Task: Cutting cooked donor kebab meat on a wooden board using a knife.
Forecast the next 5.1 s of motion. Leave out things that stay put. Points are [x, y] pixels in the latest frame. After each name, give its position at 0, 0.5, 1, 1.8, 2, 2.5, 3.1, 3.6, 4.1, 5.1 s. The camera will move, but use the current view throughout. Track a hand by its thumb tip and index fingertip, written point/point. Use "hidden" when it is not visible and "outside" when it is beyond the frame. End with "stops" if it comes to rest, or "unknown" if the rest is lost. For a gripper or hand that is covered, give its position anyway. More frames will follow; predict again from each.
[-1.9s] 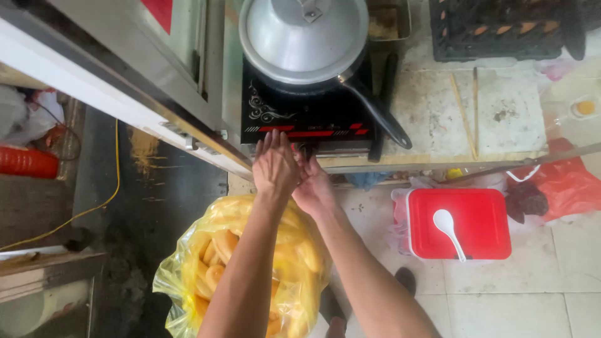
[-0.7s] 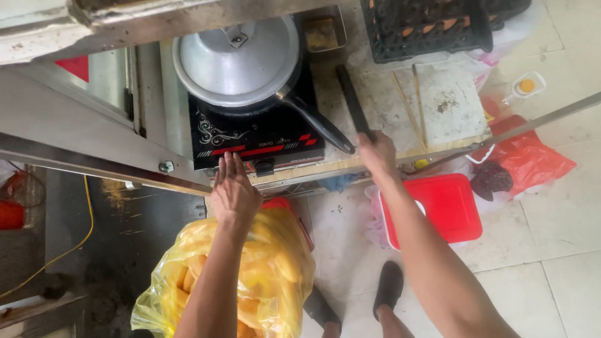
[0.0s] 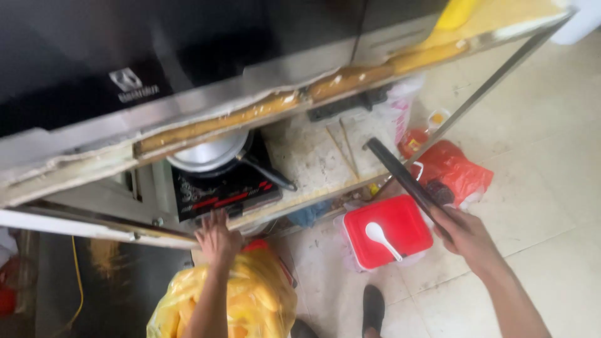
long black plastic bar: [408, 182] [594, 204] [573, 81] [494, 45] [520, 41] hidden hidden hidden hidden hidden
left hand: [233, 233]/[222, 211] [344, 277]/[341, 285] [378, 271]/[371, 253] [411, 292]/[400, 267] [394, 297]/[392, 291] outside outside outside outside outside
right hand: [433, 207]/[426, 220] [597, 239]/[558, 218] [507, 145]/[495, 107] [494, 80]/[450, 63] [500, 92]/[469, 71] outside outside outside outside unknown

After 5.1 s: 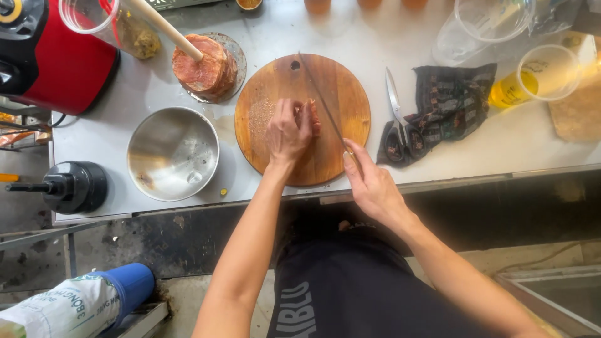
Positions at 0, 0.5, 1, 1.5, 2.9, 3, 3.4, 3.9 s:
kitchen knife with wooden handle: [327, 110] [321, 120] [322, 112] [333, 134] [330, 135] [321, 113] [323, 109] [327, 130]
left hand: [310, 105]/[305, 108] [313, 105]/[309, 107] [315, 103]/[310, 106] [314, 103]/[312, 107] [323, 107]/[309, 110] [313, 104]/[309, 109] stops
right hand: [344, 157]/[340, 140] [334, 162]/[333, 152] [337, 155]/[333, 147] [350, 179]/[345, 172] [346, 182]/[343, 174] [336, 156]/[333, 148] [337, 152]/[333, 145] [342, 175]/[338, 165]

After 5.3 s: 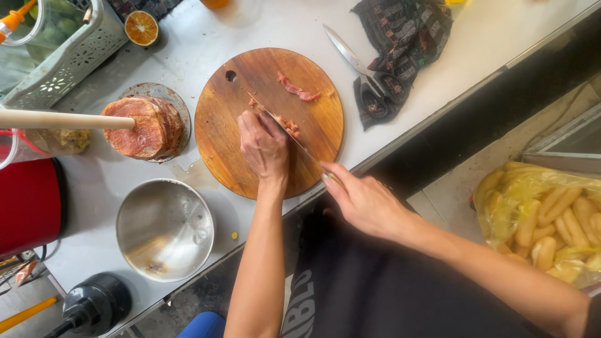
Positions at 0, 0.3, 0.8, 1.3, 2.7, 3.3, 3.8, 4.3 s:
kitchen knife with wooden handle: [295, 140] [276, 120] [298, 140] [283, 131] [297, 144] [293, 125] [275, 128] [269, 120]
right hand: [329, 182]/[319, 169] [312, 163]/[304, 151] [335, 185]/[326, 173] [320, 176]/[312, 163] [334, 187]/[326, 177] [330, 170]/[322, 158] [315, 170]/[306, 158] [307, 161]/[299, 149]

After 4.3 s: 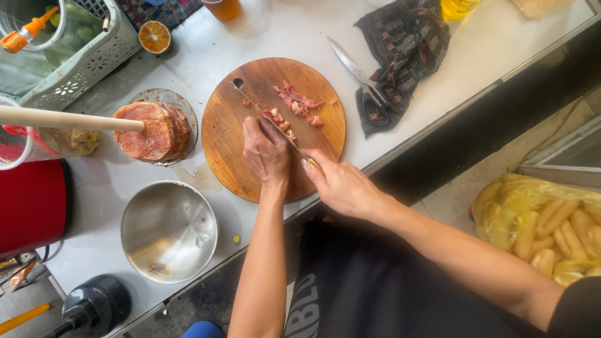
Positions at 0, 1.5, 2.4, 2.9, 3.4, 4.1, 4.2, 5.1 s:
kitchen knife with wooden handle: [273, 125] [296, 133] [287, 138] [273, 126] [292, 143] [306, 120] [296, 125] [298, 147]
right hand: [310, 165]/[301, 153] [331, 177]/[322, 165] [321, 179]/[312, 167] [312, 166]/[304, 155] [330, 186]/[321, 175] [340, 164]/[334, 155] [332, 171]/[325, 160] [334, 191]/[325, 179]

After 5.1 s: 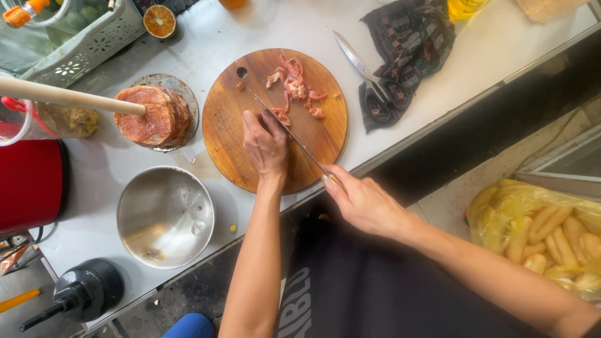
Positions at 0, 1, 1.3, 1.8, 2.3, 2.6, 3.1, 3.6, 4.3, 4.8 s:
kitchen knife with wooden handle: [294, 138] [282, 126] [280, 124] [284, 125] [274, 119] [284, 131] [270, 117] [293, 141] [295, 122] [290, 142]
right hand: [328, 183]/[319, 171] [315, 167]/[308, 157] [315, 163]/[308, 152] [318, 171]/[310, 159] [309, 159]/[301, 149] [320, 175]/[312, 164] [306, 155]/[299, 147] [327, 184]/[319, 174] [328, 172]/[324, 160] [325, 189]/[318, 178]

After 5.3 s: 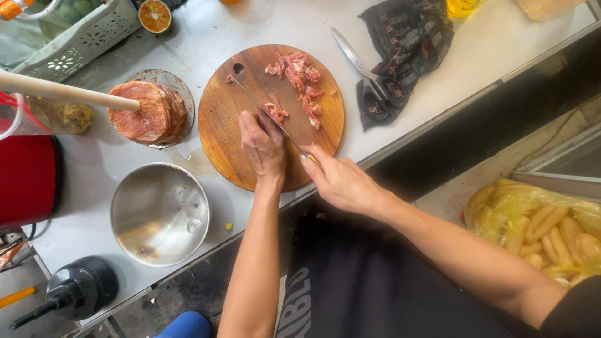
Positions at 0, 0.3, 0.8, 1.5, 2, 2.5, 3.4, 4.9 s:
kitchen knife with wooden handle: [273, 120] [294, 139] [273, 118] [300, 130] [280, 129] [272, 123] [277, 126] [290, 144]
left hand: [261, 113]/[263, 121] [263, 111]/[264, 120] [261, 114]/[265, 121] [262, 116]/[263, 122] [266, 119]/[270, 125] [270, 117]/[271, 124] stops
right hand: [309, 161]/[301, 153] [329, 182]/[321, 171] [308, 159]/[301, 150] [336, 171]/[329, 162] [319, 176]/[310, 165] [306, 167]/[300, 157] [310, 172]/[304, 161] [327, 191]/[321, 177]

